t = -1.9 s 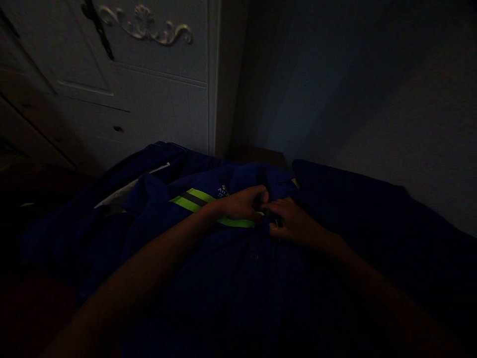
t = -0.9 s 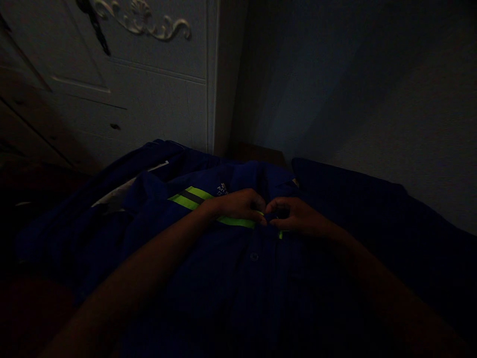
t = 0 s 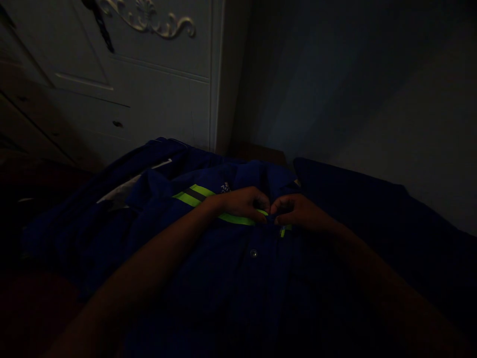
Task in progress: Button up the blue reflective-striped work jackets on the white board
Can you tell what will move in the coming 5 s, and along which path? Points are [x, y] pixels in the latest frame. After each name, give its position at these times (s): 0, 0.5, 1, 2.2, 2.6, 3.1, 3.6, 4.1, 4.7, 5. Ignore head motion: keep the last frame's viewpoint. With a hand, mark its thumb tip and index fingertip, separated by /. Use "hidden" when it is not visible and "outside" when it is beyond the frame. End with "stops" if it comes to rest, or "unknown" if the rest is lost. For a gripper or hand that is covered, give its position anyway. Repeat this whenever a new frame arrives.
left hand: [264, 223]/[266, 218] [269, 226]/[265, 217] [266, 228]/[263, 220] [265, 226]/[267, 206] [264, 227]/[270, 205] [263, 223]/[268, 204] [264, 224]/[268, 204] [266, 224]/[274, 201] [273, 224]/[272, 203] [270, 228]/[273, 205]
right hand: [275, 223]/[271, 215] [273, 220]/[271, 213] [271, 219]/[268, 213] [270, 219]/[265, 212] [269, 214]/[263, 210] [266, 212]/[264, 210] [267, 215]/[261, 208] [273, 222]/[265, 211] stops

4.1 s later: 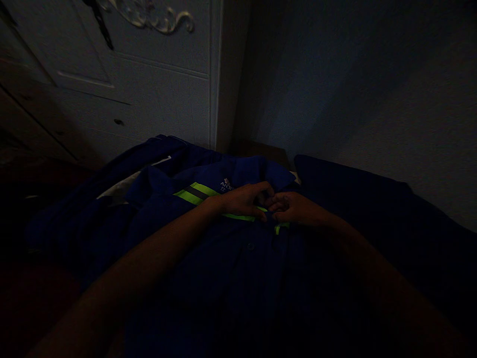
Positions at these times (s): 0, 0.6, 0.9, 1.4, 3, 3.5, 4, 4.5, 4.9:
blue work jacket with reflective stripes: [247, 259] [248, 260] [248, 259] [248, 256] [243, 247] [243, 248] [248, 255] [244, 250] [243, 256]
left hand: [264, 221]/[273, 198] [272, 220]/[271, 200] [269, 224]/[272, 201] [251, 187]/[267, 178] [240, 128]/[259, 124] [218, 115]/[225, 110] [234, 169]/[233, 162] [220, 119]/[224, 109] [198, 169]/[200, 166]
right hand: [272, 219]/[264, 208] [268, 217]/[265, 208] [271, 216]/[266, 208] [298, 188]/[296, 169] [287, 159]/[284, 153] [362, 152]/[366, 163] [358, 175]/[334, 170] [353, 159]/[343, 159] [340, 201]/[330, 181]

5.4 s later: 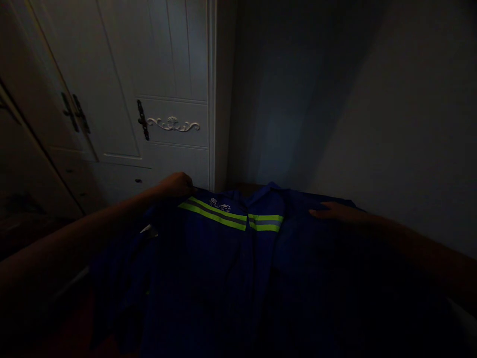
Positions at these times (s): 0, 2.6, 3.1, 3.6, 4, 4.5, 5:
blue work jacket with reflective stripes: [242, 271] [237, 262] [235, 263] [232, 269] [231, 268] [232, 271] [231, 267]
left hand: [199, 192]/[190, 194] [183, 200]/[183, 187] [143, 154]/[139, 163] [206, 221]/[212, 208] [217, 228]/[218, 236] [217, 239]/[220, 230] [226, 231]/[220, 245]

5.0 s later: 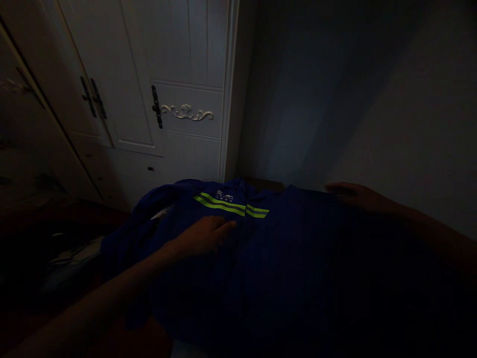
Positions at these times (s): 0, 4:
blue work jacket with reflective stripes: [242, 264] [222, 249]
left hand: [239, 226]/[231, 239] [180, 202]/[186, 198]

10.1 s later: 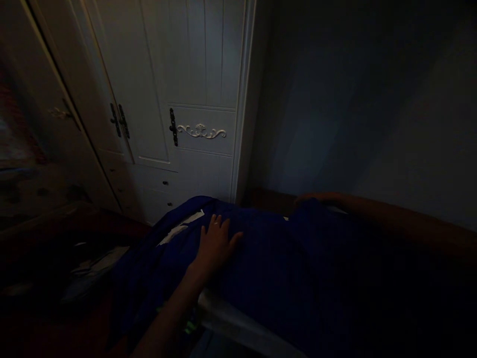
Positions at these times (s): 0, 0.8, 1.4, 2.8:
blue work jacket with reflective stripes: [279, 264] [271, 261] [273, 260] [265, 264]
left hand: [239, 231]/[228, 221] [185, 234]/[181, 233] [233, 215]/[230, 212] [198, 298]/[206, 295]
right hand: [298, 188]/[299, 196] [377, 227]/[375, 229] [331, 240]/[327, 231] outside

